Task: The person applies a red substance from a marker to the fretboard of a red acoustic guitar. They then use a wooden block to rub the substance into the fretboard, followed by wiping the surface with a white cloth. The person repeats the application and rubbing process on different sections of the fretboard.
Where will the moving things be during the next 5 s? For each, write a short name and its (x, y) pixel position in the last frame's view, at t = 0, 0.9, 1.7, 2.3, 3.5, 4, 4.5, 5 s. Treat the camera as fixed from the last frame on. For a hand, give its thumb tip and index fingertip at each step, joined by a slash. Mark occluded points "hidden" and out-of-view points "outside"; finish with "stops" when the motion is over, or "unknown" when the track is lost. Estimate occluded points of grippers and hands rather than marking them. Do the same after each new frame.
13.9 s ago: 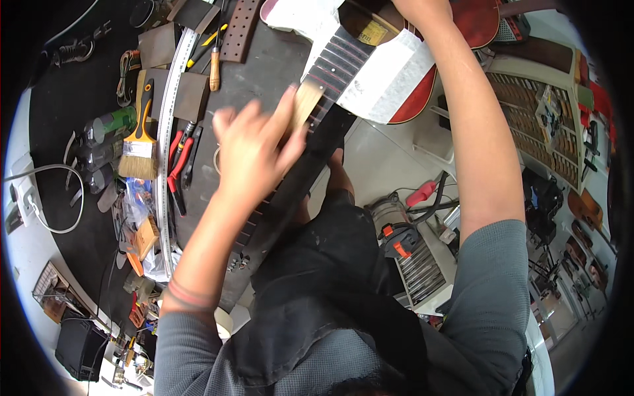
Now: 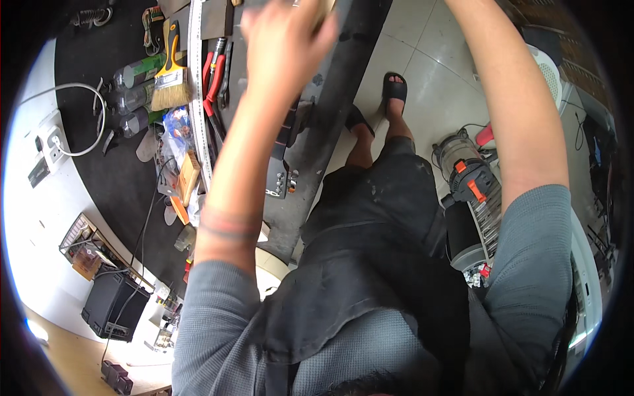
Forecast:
wooden sanding block: (323, 10) hidden outside outside outside outside outside outside
left hand: (333, 16)/outside outside outside outside outside outside outside outside

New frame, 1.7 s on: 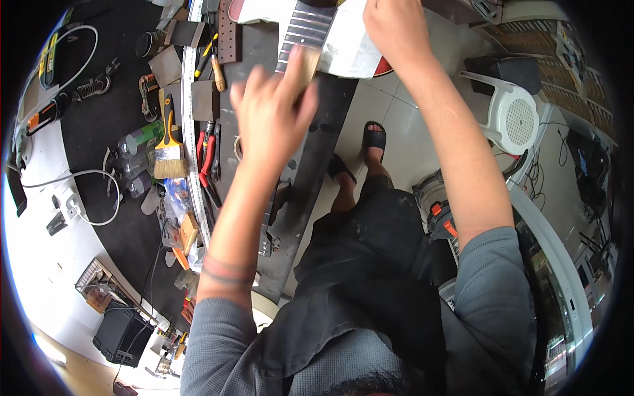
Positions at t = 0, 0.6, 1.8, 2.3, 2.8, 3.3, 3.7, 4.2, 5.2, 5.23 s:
wooden sanding block: (307, 67) (305, 85) (317, 7) outside outside outside (300, 47) (300, 44) (302, 10) outside
left hand: (308, 84)/(299, 47) (309, 95)/(301, 59) (320, 37)/(308, 2) (324, 31)/outside (321, 21)/outside (317, 20)/outside (302, 68)/(288, 30) (299, 67)/(287, 32) (302, 50)/(287, 14) (306, 30)/outside

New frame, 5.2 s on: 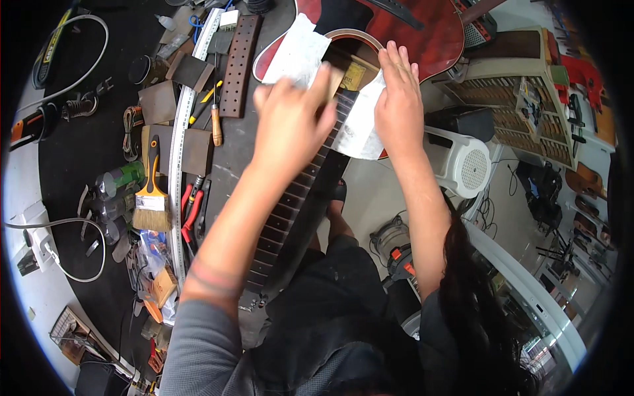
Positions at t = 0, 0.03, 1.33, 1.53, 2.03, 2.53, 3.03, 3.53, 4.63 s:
wooden sanding block: (332, 84) (336, 71) (286, 199) (321, 123) (293, 184) (284, 202) (306, 170) (329, 137) (297, 196)
left hand: (322, 123)/(318, 85) (330, 104)/(325, 68) (289, 205)/(285, 166) (319, 141)/(314, 105) (294, 195)/(290, 156) (289, 205)/(286, 169) (303, 185)/(304, 148) (324, 152)/(330, 117) (290, 210)/(292, 177)

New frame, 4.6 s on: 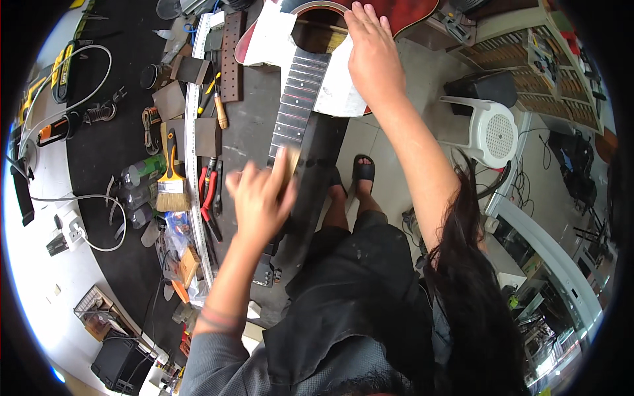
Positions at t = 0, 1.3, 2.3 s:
wooden sanding block: (289, 166) (186, 195) (275, 196)
left hand: (286, 181)/(279, 148) (159, 177)/(182, 182) (281, 211)/(268, 186)

